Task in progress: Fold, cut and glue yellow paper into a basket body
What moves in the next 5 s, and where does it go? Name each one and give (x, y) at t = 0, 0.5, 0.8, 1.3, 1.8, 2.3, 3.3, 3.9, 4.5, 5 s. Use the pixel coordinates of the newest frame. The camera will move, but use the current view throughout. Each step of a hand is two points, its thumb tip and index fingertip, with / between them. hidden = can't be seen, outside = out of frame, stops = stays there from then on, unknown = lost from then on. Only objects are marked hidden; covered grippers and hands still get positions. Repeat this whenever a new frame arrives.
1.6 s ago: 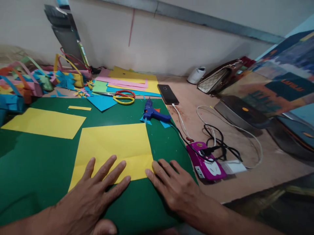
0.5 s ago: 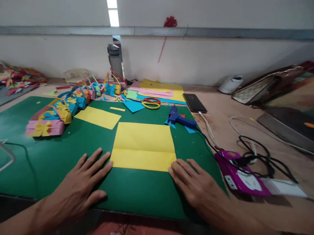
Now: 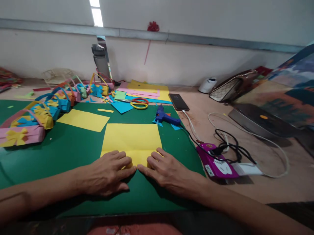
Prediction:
large creased yellow paper sheet: (132, 144) (132, 144) (133, 144) (132, 144) (133, 145) (133, 145) (123, 127) (128, 163) (133, 157) (132, 159)
left hand: (129, 187)/(135, 172) (134, 198)/(144, 172) (142, 201)/(155, 170) (145, 198)/(155, 170) (117, 189)/(126, 172) (87, 184)/(99, 172) (114, 140)/(113, 141) (125, 133)/(126, 138) (129, 178)/(131, 158) (120, 181)/(130, 170)
right hand: (151, 172)/(141, 166) (162, 173)/(150, 169) (178, 173)/(164, 169) (169, 174)/(158, 170) (172, 167)/(159, 167) (169, 166)/(161, 165) (139, 191)/(145, 194) (153, 210)/(150, 182) (158, 192)/(147, 179) (157, 188)/(149, 177)

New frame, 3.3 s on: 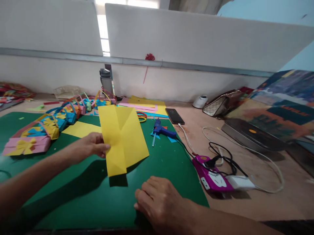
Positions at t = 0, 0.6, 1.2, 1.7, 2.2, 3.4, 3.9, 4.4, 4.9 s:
large creased yellow paper sheet: (123, 138) (126, 174) (130, 168) (129, 170) (130, 165) (133, 163) stops
left hand: (113, 150)/(113, 151) (123, 144)/(124, 149) (126, 189)/(128, 169) (117, 194)/(127, 182) (119, 191)/(127, 179) (120, 167)/(125, 156) (131, 184)/(133, 160) (135, 201)/(138, 166) (134, 204)/(138, 165)
right hand: (135, 202)/(141, 205) (148, 222)/(146, 194) (154, 204)/(143, 191) (153, 200)/(145, 189) (157, 189)/(151, 187) (148, 160)/(148, 165) (143, 156)/(143, 165) (141, 156)/(143, 162) (140, 154)/(143, 163)

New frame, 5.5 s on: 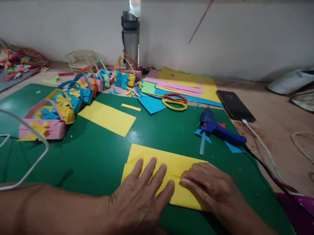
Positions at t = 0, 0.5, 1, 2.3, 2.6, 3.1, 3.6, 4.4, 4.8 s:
left hand: outside/(174, 180) (176, 231)/(175, 176) (176, 229)/(174, 174) (173, 229)/(173, 175) (171, 225)/(172, 175) (174, 229)/(173, 174) (165, 223)/(172, 174) outside/(176, 183) outside/(178, 190)
right hand: (182, 174)/(184, 184) (182, 174)/(185, 185) (182, 172)/(187, 185) (181, 174)/(186, 189) (182, 175)/(188, 189) (182, 174)/(189, 190) (181, 175)/(189, 190) (196, 180)/(197, 185) (197, 179)/(200, 189)

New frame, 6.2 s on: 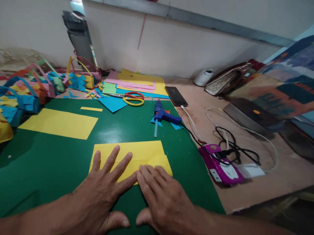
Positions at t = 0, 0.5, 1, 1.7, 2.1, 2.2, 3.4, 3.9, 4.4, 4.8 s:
left hand: (130, 225)/(141, 173) (128, 222)/(141, 175) (127, 229)/(142, 175) (76, 216)/(89, 183) (119, 205)/(124, 187) (124, 203)/(129, 184) (142, 229)/(155, 182) (140, 223)/(155, 182) (118, 219)/(130, 189) (85, 214)/(98, 189)
right hand: (135, 213)/(139, 175) (171, 204)/(168, 177) (148, 205)/(140, 178) (149, 203)/(141, 178) (143, 199)/(141, 183) (144, 200)/(136, 183) (175, 197)/(166, 182) (175, 189)/(174, 189) (166, 177)/(166, 185) (166, 173)/(164, 182)

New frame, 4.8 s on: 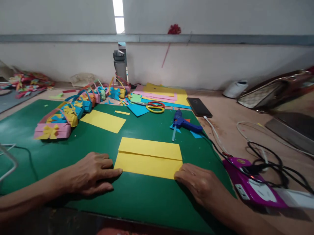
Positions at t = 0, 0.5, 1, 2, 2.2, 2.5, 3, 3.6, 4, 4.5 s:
large creased yellow paper sheet: (149, 157) (149, 158) (148, 159) (147, 159) (151, 159) (148, 157) (154, 156) (155, 167) (149, 170) (157, 170)
left hand: (112, 186)/(122, 173) (109, 163)/(116, 160) (142, 164)/(145, 146) (116, 154)/(120, 142) (143, 161)/(150, 156) (152, 166)/(161, 155) (150, 162)/(156, 157) (138, 172)/(145, 176) (135, 173)/(146, 178) (134, 170)/(136, 181)
right hand: (181, 174)/(180, 184) (178, 169)/(173, 172) (149, 165)/(151, 145) (176, 161)/(175, 156) (167, 160)/(163, 161) (160, 159)/(157, 159) (178, 146)/(170, 148) (181, 155)/(168, 155) (178, 155)/(170, 160) (185, 160)/(175, 162)

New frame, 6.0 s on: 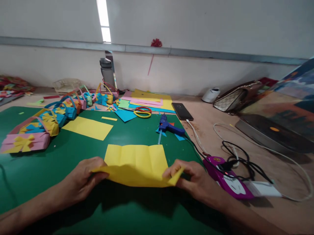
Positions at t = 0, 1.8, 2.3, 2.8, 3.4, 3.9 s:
left hand: (106, 177)/(109, 179) (107, 166)/(111, 143) (144, 200)/(144, 161) (147, 201)/(144, 159) (146, 191)/(144, 158) (145, 183)/(142, 156)
right hand: (167, 178)/(168, 179) (146, 155)/(150, 163) (148, 158)/(147, 160) (148, 154)/(147, 158) (145, 150)/(145, 155) (142, 151)/(144, 155)

